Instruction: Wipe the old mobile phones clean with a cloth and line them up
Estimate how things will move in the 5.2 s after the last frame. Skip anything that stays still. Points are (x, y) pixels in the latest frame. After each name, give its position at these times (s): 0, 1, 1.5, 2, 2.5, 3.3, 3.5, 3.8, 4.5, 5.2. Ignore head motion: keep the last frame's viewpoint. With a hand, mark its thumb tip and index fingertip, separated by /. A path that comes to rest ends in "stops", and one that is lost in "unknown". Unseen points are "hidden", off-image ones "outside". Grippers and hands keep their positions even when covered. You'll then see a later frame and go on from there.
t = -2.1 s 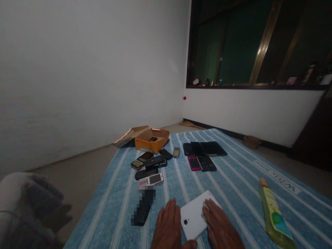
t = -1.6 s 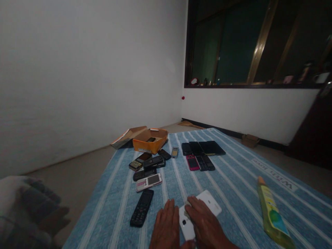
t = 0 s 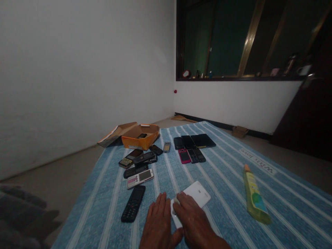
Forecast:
small crumpled white cloth: (175, 203) (185, 197) (176, 207) (182, 201) (180, 197) (195, 184) (188, 193) (183, 209) (196, 204) (194, 201)
right hand: (180, 218)/(172, 206) (190, 212)/(181, 202) (184, 221)/(173, 210) (182, 211)/(178, 205) (182, 205)/(178, 201) (198, 190)/(193, 190) (191, 201)/(185, 197) (188, 219)/(181, 213) (205, 218)/(193, 209) (198, 211)/(188, 206)

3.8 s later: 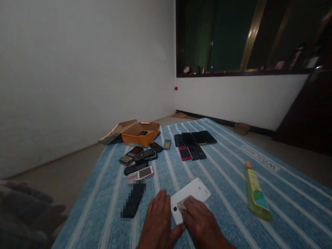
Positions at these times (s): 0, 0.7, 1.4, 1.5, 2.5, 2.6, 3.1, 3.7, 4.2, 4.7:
small crumpled white cloth: (182, 205) (196, 200) (193, 197) (191, 199) (198, 181) (197, 182) (173, 198) (172, 203) (171, 207) (174, 215)
left hand: (175, 223)/(170, 199) (175, 227)/(171, 199) (176, 229)/(171, 200) (176, 228)/(171, 199) (178, 227)/(172, 199) (178, 227)/(172, 199) (179, 223)/(171, 198) (175, 222)/(167, 192) stops
right hand: (187, 215)/(181, 209) (205, 214)/(193, 205) (198, 207)/(188, 202) (195, 208)/(186, 204) (201, 188)/(196, 189) (201, 192)/(194, 190) (173, 210)/(171, 209) (167, 216)/(166, 214) (168, 221)/(168, 222) (170, 226)/(173, 230)

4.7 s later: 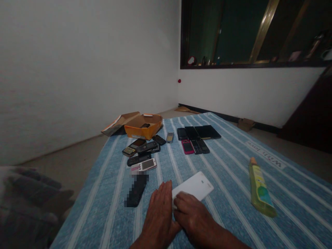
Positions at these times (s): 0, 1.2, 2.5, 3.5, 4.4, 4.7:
small crumpled white cloth: (175, 206) hidden (188, 195) (177, 184) (178, 188) (182, 192)
left hand: (174, 213)/(171, 185) (179, 211)/(177, 186) (183, 210)/(182, 190) (179, 204)/(177, 185) stops
right hand: (171, 217)/(174, 220) (190, 181)/(186, 184) (194, 213)/(186, 197) (180, 195)/(175, 189) (183, 198)/(175, 190) (188, 204)/(180, 198)

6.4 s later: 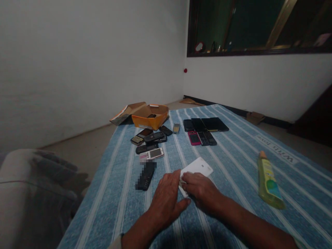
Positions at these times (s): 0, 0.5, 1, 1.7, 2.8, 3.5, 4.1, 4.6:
small crumpled white cloth: (183, 183) (184, 166) (199, 160) (188, 182) (201, 173) (184, 188) stops
left hand: (185, 200)/(183, 173) (184, 196)/(182, 170) (185, 196)/(185, 181) (184, 194)/(185, 181) (186, 198)/(184, 179) (186, 197)/(184, 180) (186, 198)/(185, 177) (183, 200)/(185, 177)
right hand: (183, 193)/(181, 192) (187, 172)/(183, 172) (201, 167)/(195, 164) (197, 197)/(186, 185) (205, 183)/(199, 180) (186, 200)/(185, 201) (188, 201)/(186, 201) (183, 203)/(185, 206)

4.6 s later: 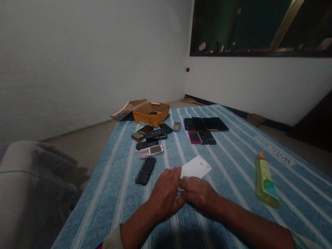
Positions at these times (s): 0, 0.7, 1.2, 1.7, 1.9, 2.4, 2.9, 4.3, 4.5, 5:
left hand: (180, 196)/(183, 173) (181, 198)/(184, 173) (181, 198)/(185, 172) (178, 198)/(183, 169) (180, 198)/(180, 167) (178, 198)/(179, 163) (177, 192)/(177, 158) (179, 190)/(173, 170) (180, 188)/(173, 163) (181, 188)/(177, 163)
right hand: (181, 198)/(183, 201) (181, 198)/(180, 201) (180, 195)/(177, 200) (174, 189)/(167, 185) (172, 187)/(166, 181) (175, 188)/(167, 183) (170, 181)/(164, 174) (171, 168)/(170, 172) (173, 166)/(172, 170) (178, 164)/(175, 166)

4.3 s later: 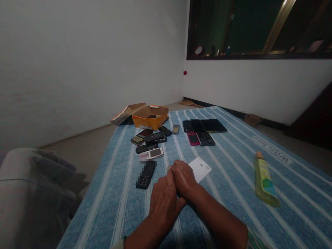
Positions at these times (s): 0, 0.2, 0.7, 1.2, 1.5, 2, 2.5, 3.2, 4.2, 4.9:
small crumpled white cloth: hidden hidden hidden (180, 166) (181, 165) (182, 163) hidden hidden hidden (204, 168)
left hand: (181, 192)/(174, 172) (181, 190)/(174, 166) (182, 191)/(177, 166) (183, 191)/(175, 165) (182, 189)/(176, 165) (183, 191)/(178, 168) (184, 192)/(178, 170) (184, 192)/(178, 170) (184, 193)/(179, 171) (184, 193)/(181, 173)
right hand: (171, 171)/(171, 175) (173, 169)/(172, 173) (178, 167)/(175, 169) (182, 169)/(180, 171) (181, 177)/(176, 176) (187, 169)/(183, 170) (195, 162)/(191, 164) (195, 163)/(192, 165) (200, 163)/(197, 164) (206, 170)/(204, 170)

